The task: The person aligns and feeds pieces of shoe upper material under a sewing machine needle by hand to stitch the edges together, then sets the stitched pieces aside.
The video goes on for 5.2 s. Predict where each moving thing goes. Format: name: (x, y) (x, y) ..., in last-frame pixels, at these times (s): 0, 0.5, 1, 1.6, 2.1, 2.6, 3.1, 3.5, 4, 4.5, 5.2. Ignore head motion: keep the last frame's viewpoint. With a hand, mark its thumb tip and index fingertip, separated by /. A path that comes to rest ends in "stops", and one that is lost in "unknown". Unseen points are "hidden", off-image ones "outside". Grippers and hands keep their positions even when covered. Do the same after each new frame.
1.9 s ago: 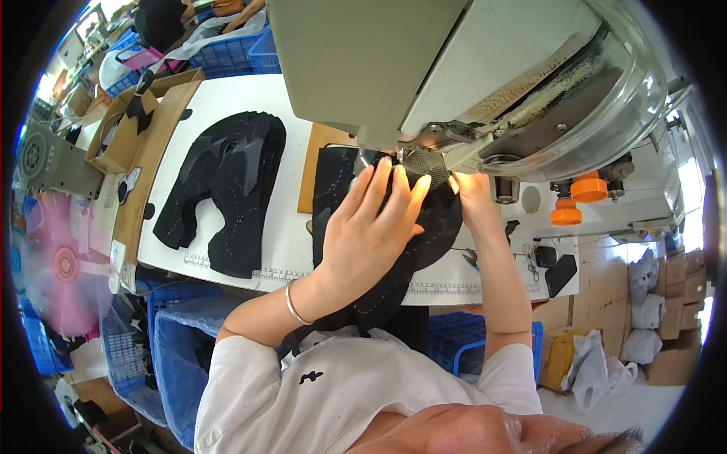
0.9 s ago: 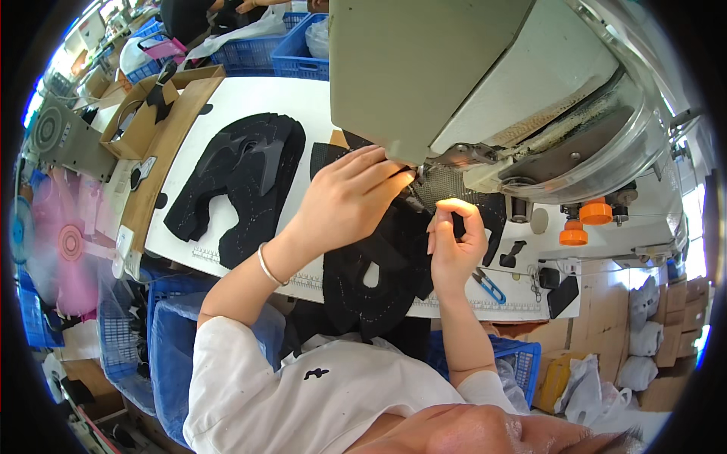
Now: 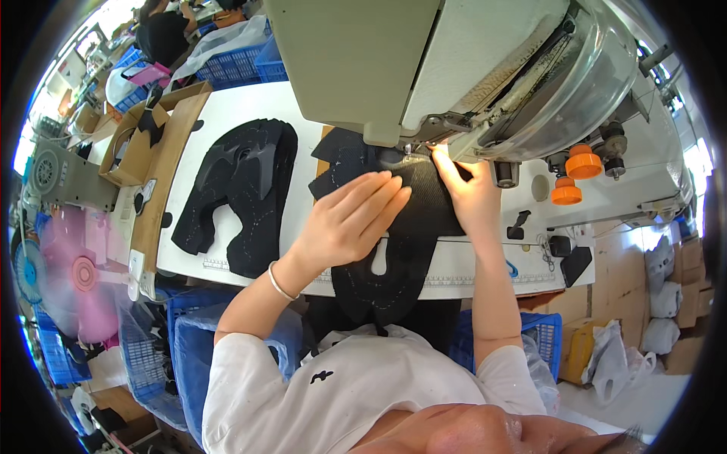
black mesh shoe upper: (418, 187) (419, 176) (418, 177) (422, 172) (429, 168) (435, 172) (435, 180) (434, 184) (427, 182) (420, 175) (413, 173)
left hand: (385, 214)/(403, 191) (392, 193)/(410, 175) (396, 194)/(410, 175) (407, 197)/(422, 184) (412, 189)/(427, 173) (408, 191)/(427, 179) (397, 196)/(418, 182) (393, 196)/(409, 188) (383, 192)/(394, 181) (375, 178)/(394, 162) (391, 116)/(395, 119)
right hand: (441, 163)/(445, 151) (442, 155)/(446, 156) (449, 150)/(453, 148) (460, 156)/(466, 141) (466, 151)/(468, 138) (463, 166)/(462, 153) (434, 197)/(436, 181) (419, 228)/(422, 210) (412, 221)/(410, 210) (414, 199)/(410, 189) (420, 181)/(416, 170)

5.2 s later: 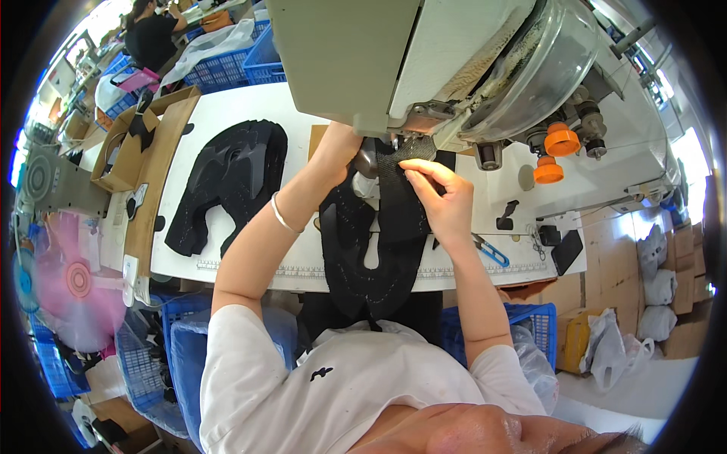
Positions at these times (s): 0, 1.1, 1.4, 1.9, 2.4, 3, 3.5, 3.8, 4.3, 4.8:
black mesh shoe upper: (402, 165) (237, 177) stops
black mesh shoe upper: (363, 236) (363, 236) (390, 227) (483, 190) (451, 202) (487, 196) (463, 185) (453, 180) (433, 178) (419, 177)
left hand: (379, 112)/(383, 115) (299, 210)/(286, 175) (342, 225)/(323, 195) (358, 203)/(317, 153) (364, 201)/(334, 160) (368, 199)/(342, 159) (357, 207)/(377, 193) (375, 204)/(387, 191) (378, 179)/(393, 167) (379, 182)/(390, 167)
right hand: (409, 173)/(404, 163) (407, 239)/(405, 234) (404, 241)/(402, 236) (412, 199)/(427, 173) (413, 197)/(408, 180) (419, 191)/(414, 175) (427, 183)/(417, 172) (431, 185)/(428, 179) (434, 167)/(437, 166) (432, 164)/(437, 168)

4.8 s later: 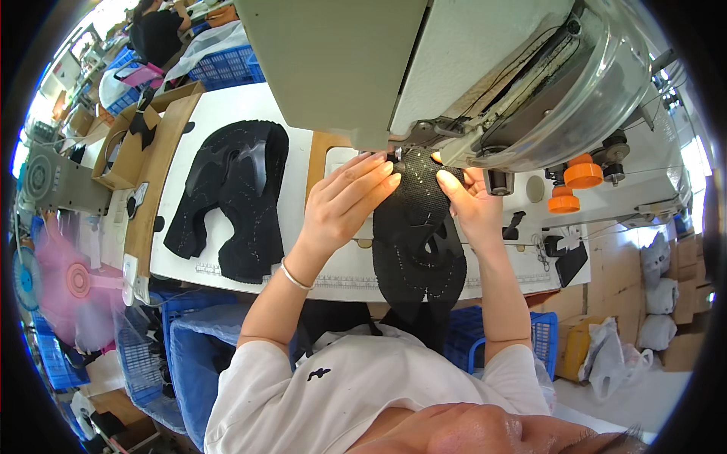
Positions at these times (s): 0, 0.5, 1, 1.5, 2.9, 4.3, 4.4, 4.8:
black mesh shoe upper: (418, 218) (422, 219) (426, 217) (431, 209) (422, 201) (408, 193) (409, 193) (417, 183)
left hand: (381, 192)/(393, 177) (378, 219)/(389, 211) (382, 208)/(390, 199) (384, 191)/(392, 185) (405, 209)/(416, 181) (373, 178)/(382, 154) (383, 192)/(384, 159) (380, 202)/(395, 180)
right hand: (437, 174)/(443, 178) (439, 185)/(445, 179) (442, 178)/(450, 174) (457, 164)/(458, 172) (443, 174)/(461, 149) (431, 178)/(444, 161) (427, 180)/(441, 160) (439, 159)/(440, 153)

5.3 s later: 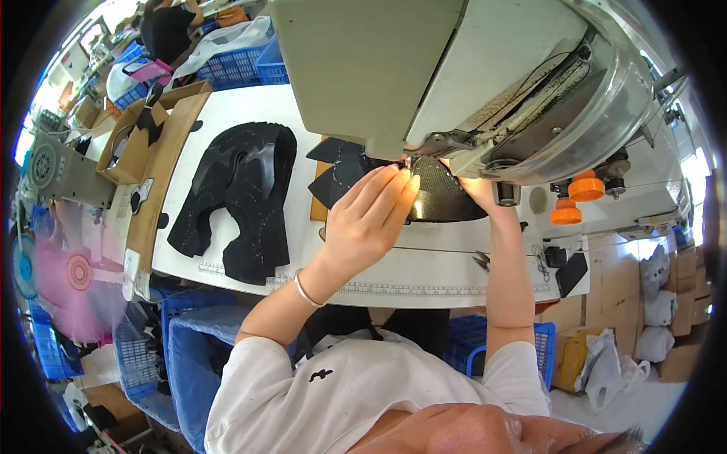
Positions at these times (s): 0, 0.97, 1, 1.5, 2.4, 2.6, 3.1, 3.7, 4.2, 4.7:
black mesh shoe upper: (420, 184) (423, 178) (423, 179) (427, 177) (433, 192) (432, 195) (427, 200) (421, 188) (413, 184) (325, 129)
left hand: (397, 203)/(408, 182) (411, 211)/(423, 190) (411, 211)/(424, 189) (409, 204)/(425, 186) (398, 211)/(414, 196) (394, 213)/(408, 201) (386, 208)/(399, 196) (382, 186)/(396, 173) (373, 141)/(379, 132) (313, 147)/(316, 138)
right hand: (446, 169)/(456, 166) (458, 158)/(455, 153) (459, 158)/(456, 152) (456, 160)/(456, 156) (439, 207)/(440, 191) (426, 219)/(432, 201) (411, 249)/(414, 232) (416, 214)/(412, 204) (417, 193)/(413, 185) (439, 220)/(438, 204)

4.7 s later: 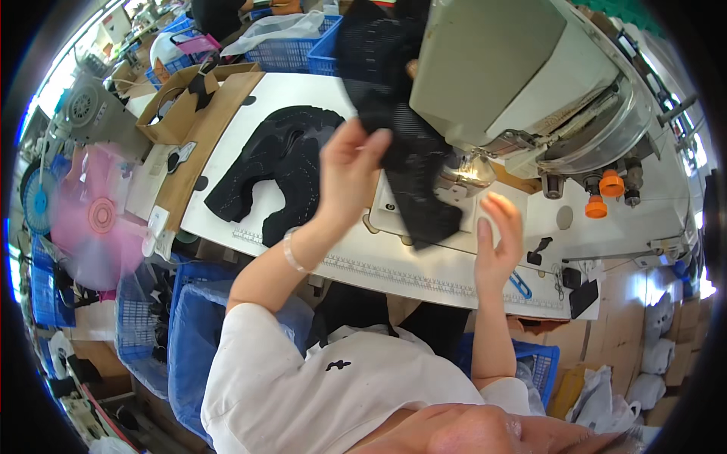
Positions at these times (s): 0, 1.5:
black mesh shoe upper: (395, 119) (326, 168)
left hand: (383, 133)/(386, 125) (330, 182)/(317, 143)
right hand: (481, 218)/(481, 204) (514, 392)/(520, 387)

